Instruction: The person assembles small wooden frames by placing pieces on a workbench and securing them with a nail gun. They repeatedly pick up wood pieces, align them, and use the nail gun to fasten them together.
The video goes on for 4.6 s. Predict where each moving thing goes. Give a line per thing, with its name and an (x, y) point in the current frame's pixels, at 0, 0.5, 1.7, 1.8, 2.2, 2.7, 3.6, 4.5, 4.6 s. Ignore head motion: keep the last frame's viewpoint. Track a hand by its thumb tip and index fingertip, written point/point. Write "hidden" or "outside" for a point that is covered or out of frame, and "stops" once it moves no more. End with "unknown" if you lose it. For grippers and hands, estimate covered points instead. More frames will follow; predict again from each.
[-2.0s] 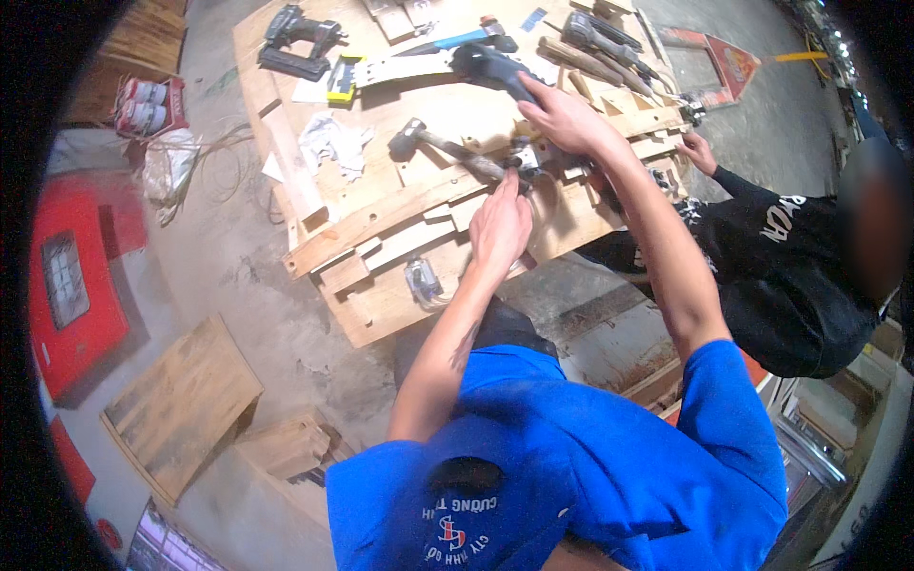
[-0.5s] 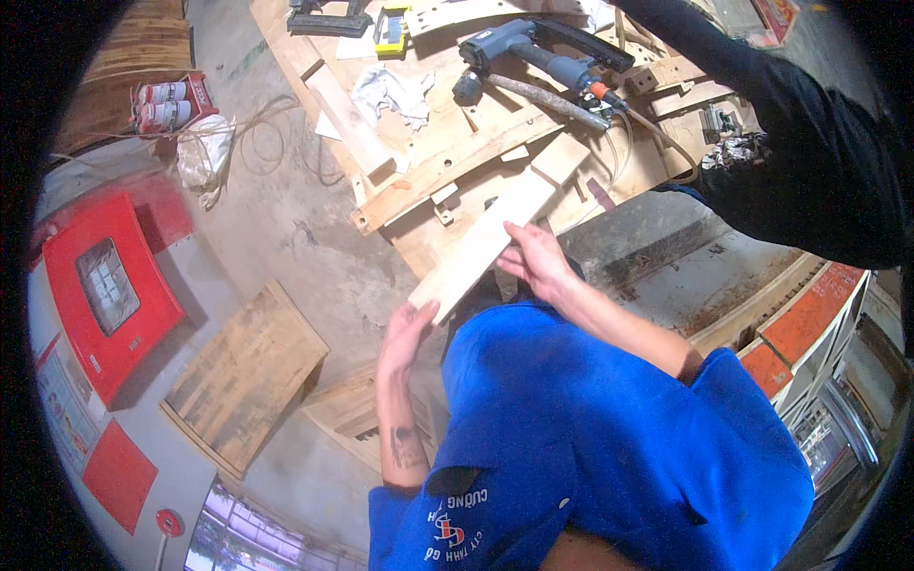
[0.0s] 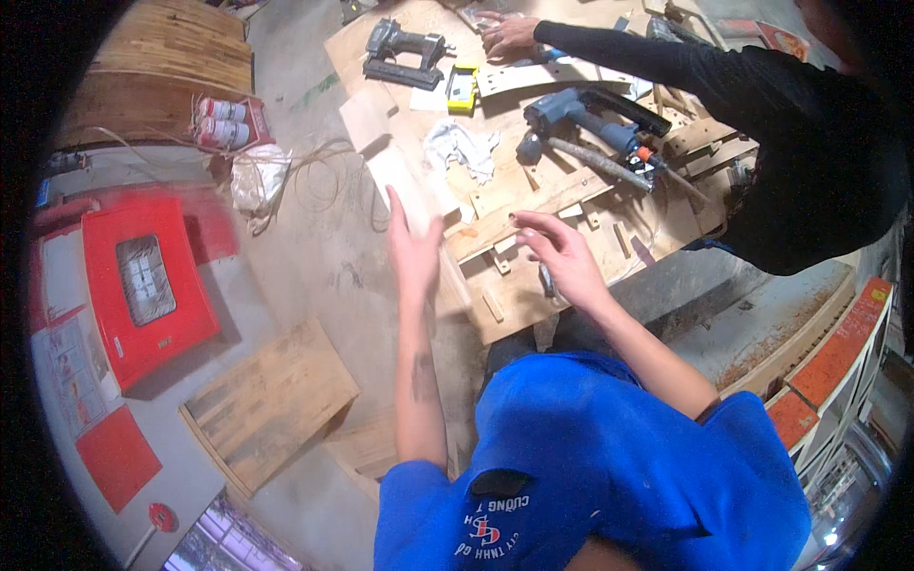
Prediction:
long pale wooden slat: hidden hidden (390, 458) (389, 458) (386, 475) (513, 350) (534, 248) stops
left hand: (438, 220)/(388, 187) (428, 155)/(390, 148) (402, 447)/(415, 460) (403, 448)/(414, 461) (394, 480)/(397, 469) (475, 417)/(486, 401) (459, 280)/(454, 282) (470, 277)/(462, 281) (466, 285)/(460, 284)
right hand: (525, 234)/(516, 220) (573, 276)/(567, 257) (408, 397)/(425, 383) (409, 405)/(422, 390) (473, 395)/(473, 381) (548, 298)/(544, 294) (579, 238)/(579, 228) (601, 212)/(600, 191) (587, 237)/(583, 213)

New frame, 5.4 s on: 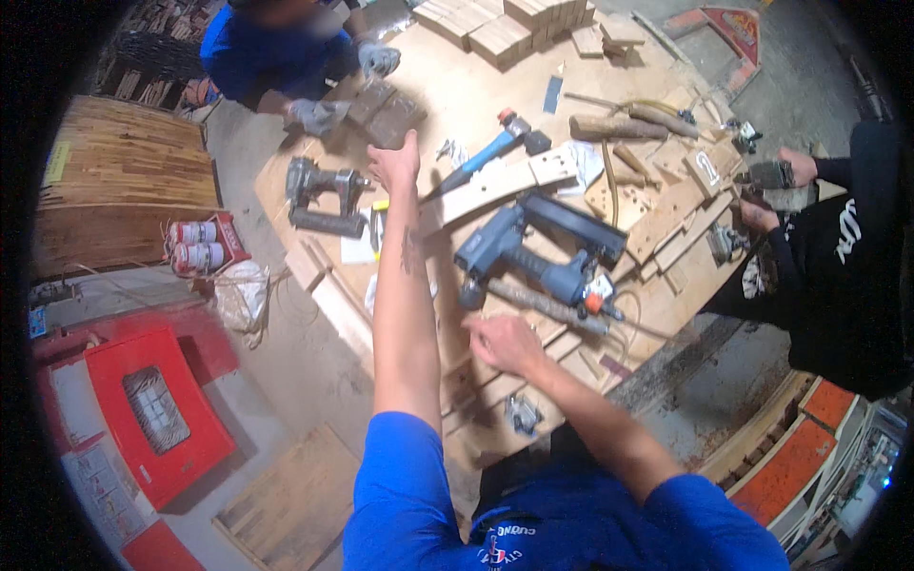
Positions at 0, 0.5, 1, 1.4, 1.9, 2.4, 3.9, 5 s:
small wooden block: (371, 106) (369, 114) (433, 333) (465, 353) (458, 358) (453, 349) (424, 450) (441, 480)
small wooden block: (397, 120) (400, 114) (468, 347) (495, 370) stops
left hand: (416, 132)/(362, 146) (435, 112)/(373, 113) (468, 369)/(416, 303) (496, 389)/(469, 336) (485, 391)/(435, 338) (462, 341)/(404, 336) (406, 466)/(362, 442) (438, 502)/(414, 466)
right hand: (475, 339)/(471, 328) (469, 364)/(466, 338) (503, 363)/(498, 360) (559, 403)/(552, 395) (515, 363)/(522, 341) (530, 362)/(537, 341) (453, 468)/(472, 393) (461, 490)/(465, 410)

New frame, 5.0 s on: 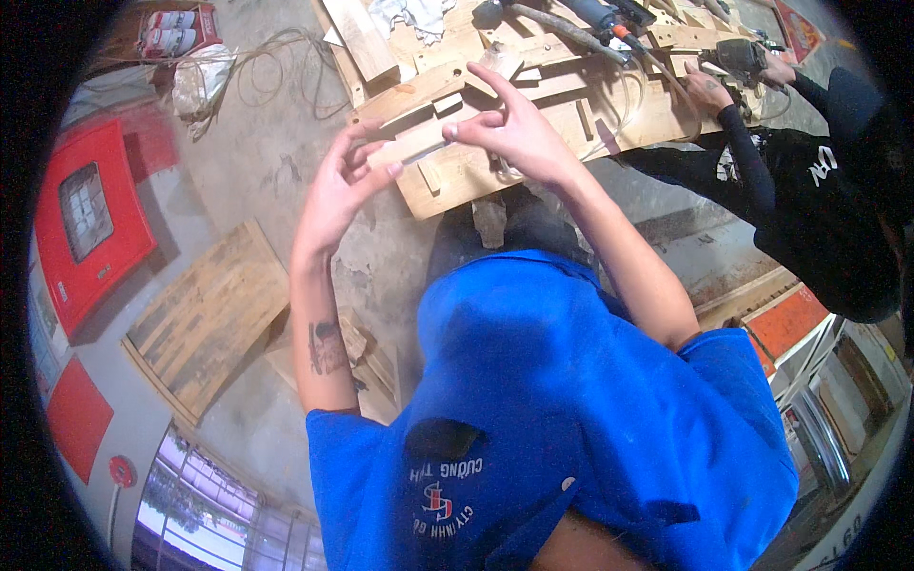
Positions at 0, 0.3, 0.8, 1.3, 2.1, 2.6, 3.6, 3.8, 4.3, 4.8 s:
small wooden block: (411, 144) (418, 142) (446, 132) (504, 96) (574, 88) (562, 81) stops
small wooden block: (496, 69) (496, 69) (496, 69) (496, 69) (496, 69) (496, 69) (496, 69) (496, 69) (471, 68) (448, 107)
left hand: (403, 163)/(383, 123) (379, 139)/(383, 130) (433, 144)/(435, 131) (480, 132)/(471, 119) (571, 110)/(552, 76) (481, 109)/(472, 84) (499, 118)/(455, 70) (514, 111)/(468, 60) (489, 83)/(427, 51) (461, 129)/(428, 54)
right hand: (443, 139)/(471, 66) (432, 126)/(463, 68) (458, 160)/(457, 114) (496, 178)/(496, 138) (568, 123)/(608, 78) (542, 101)/(579, 90) (536, 103)/(550, 79) (538, 99)/(551, 76) (538, 102)/(573, 65) (457, 141)/(462, 47)

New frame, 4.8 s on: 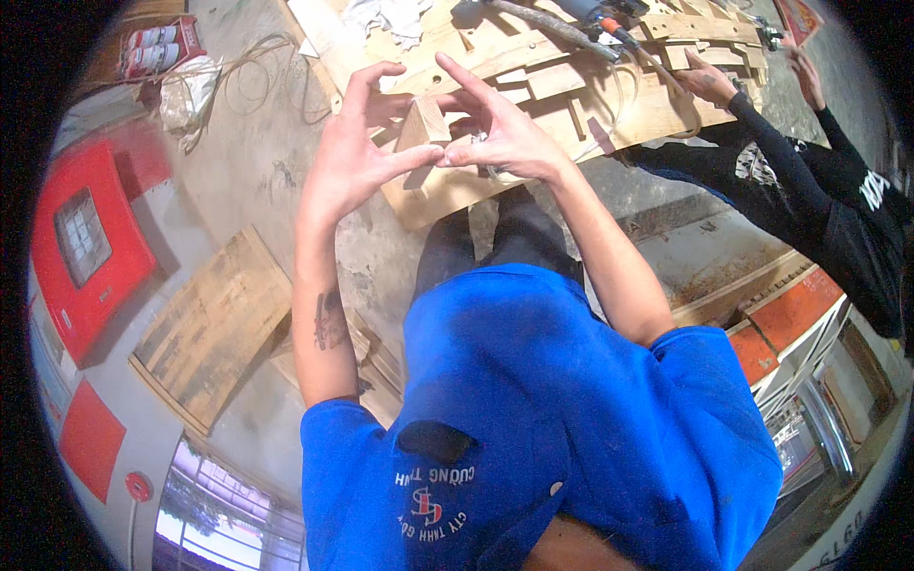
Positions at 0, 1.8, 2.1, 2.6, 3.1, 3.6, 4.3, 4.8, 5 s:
blue-grey pneumatic nail gun: (583, 9) (583, 9) outside (506, 89) (470, 142) (437, 144) (465, 151) (464, 144) (455, 141)
small wooden block: (421, 128) (403, 146) stops
left hand: (437, 150)/(397, 70) (404, 168)/(405, 141) (401, 167)/(405, 136) (413, 164)/(412, 136) stops
right hand: (435, 163)/(436, 57) (568, 12)/outside outside (527, 135)/(547, 138) (481, 179)/(492, 160) (455, 170)/(467, 154) (476, 189)/(490, 178) (476, 183)/(487, 160) (470, 177)/(484, 167)

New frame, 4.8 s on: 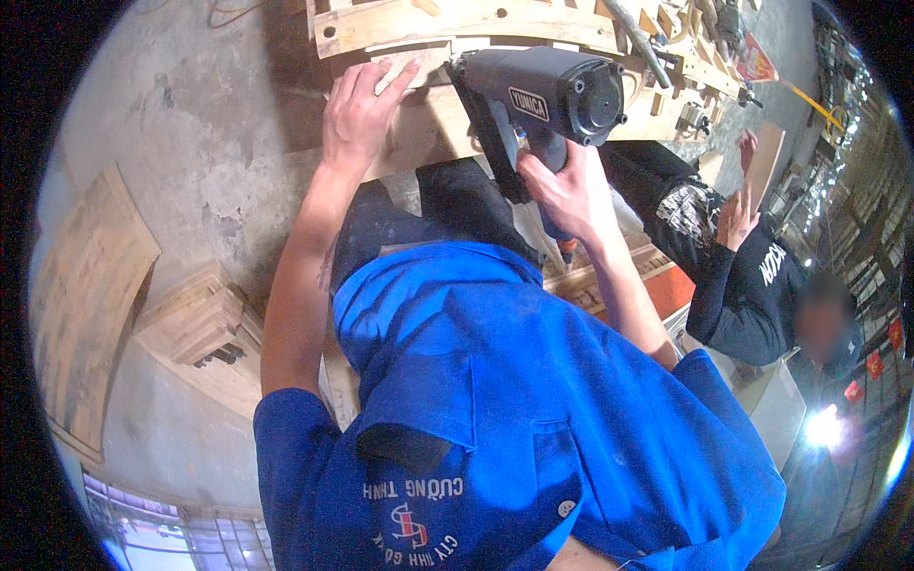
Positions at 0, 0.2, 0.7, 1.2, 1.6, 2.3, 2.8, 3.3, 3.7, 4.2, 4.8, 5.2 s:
blue-grey pneumatic nail gun: (534, 114) (531, 108) (538, 105) (517, 103) (485, 97) (651, 105) (649, 100) (653, 110) (645, 114) (645, 109) (660, 123) (669, 172)
small wooden block: (599, 73) (599, 73) (599, 73) (599, 73) (599, 73) hidden hidden (575, 75) (578, 74) (581, 72) (585, 71) (591, 62)
small wooden block: (417, 69) (412, 71) (403, 75) (394, 78) (398, 78) (411, 73) stops
left hand: (397, 95)/(417, 64) (392, 97)/(414, 66) (394, 98)/(397, 72) (385, 97)/(395, 74) (383, 99)/(393, 75) (553, 65)/(588, 14) (554, 53)/(588, 17) (550, 65)/(591, 16) (549, 62)/(593, 14) (548, 59)/(589, 14) (558, 70)/(584, 18) (585, 82)/(608, 70)
right hand: (519, 158)/(528, 133) (519, 152)/(526, 141) (514, 159)/(525, 128) (496, 154)/(511, 131) (498, 163)/(505, 103) (645, 134)/(642, 106) (644, 130)/(638, 111) (648, 145)/(639, 125) (643, 146)/(638, 129) (641, 141)/(635, 118) (653, 154)/(649, 130) (662, 191)/(657, 183)

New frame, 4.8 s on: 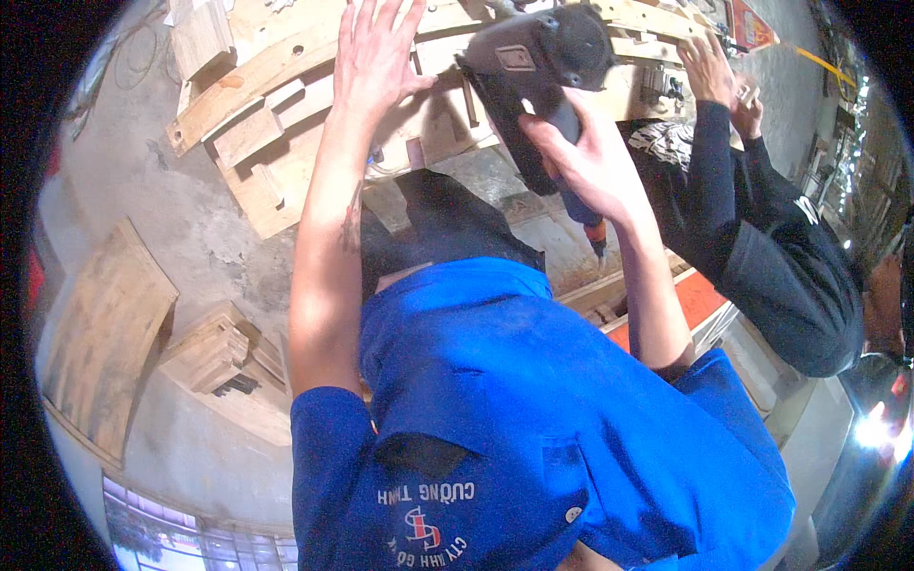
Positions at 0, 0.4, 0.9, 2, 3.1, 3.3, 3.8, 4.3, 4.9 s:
blue-grey pneumatic nail gun: (534, 83) (602, 149) (581, 145) (648, 94) (661, 100) (677, 100) (649, 83) (614, 78) (651, 76)
small wooden block: (437, 57) (468, 43) (476, 43) hidden hidden hidden hidden hidden hidden
left hand: (415, 68)/(415, 1) (462, 70)/(489, 46) (457, 69)/(480, 51) (495, 195)/(470, 165) (468, 373)/(460, 372) (488, 384)/(481, 376) (528, 65)/(480, 30) (480, 36)/outside (493, 68)/(502, 1)
right hand: (527, 128)/(531, 98) (589, 177)/(590, 168) (573, 170)/(571, 162) (688, 115)/(657, 116) (674, 145)/(672, 153) (673, 148)/(669, 155) (650, 139)/(627, 129) (637, 114)/(615, 123) (674, 139)/(649, 119)

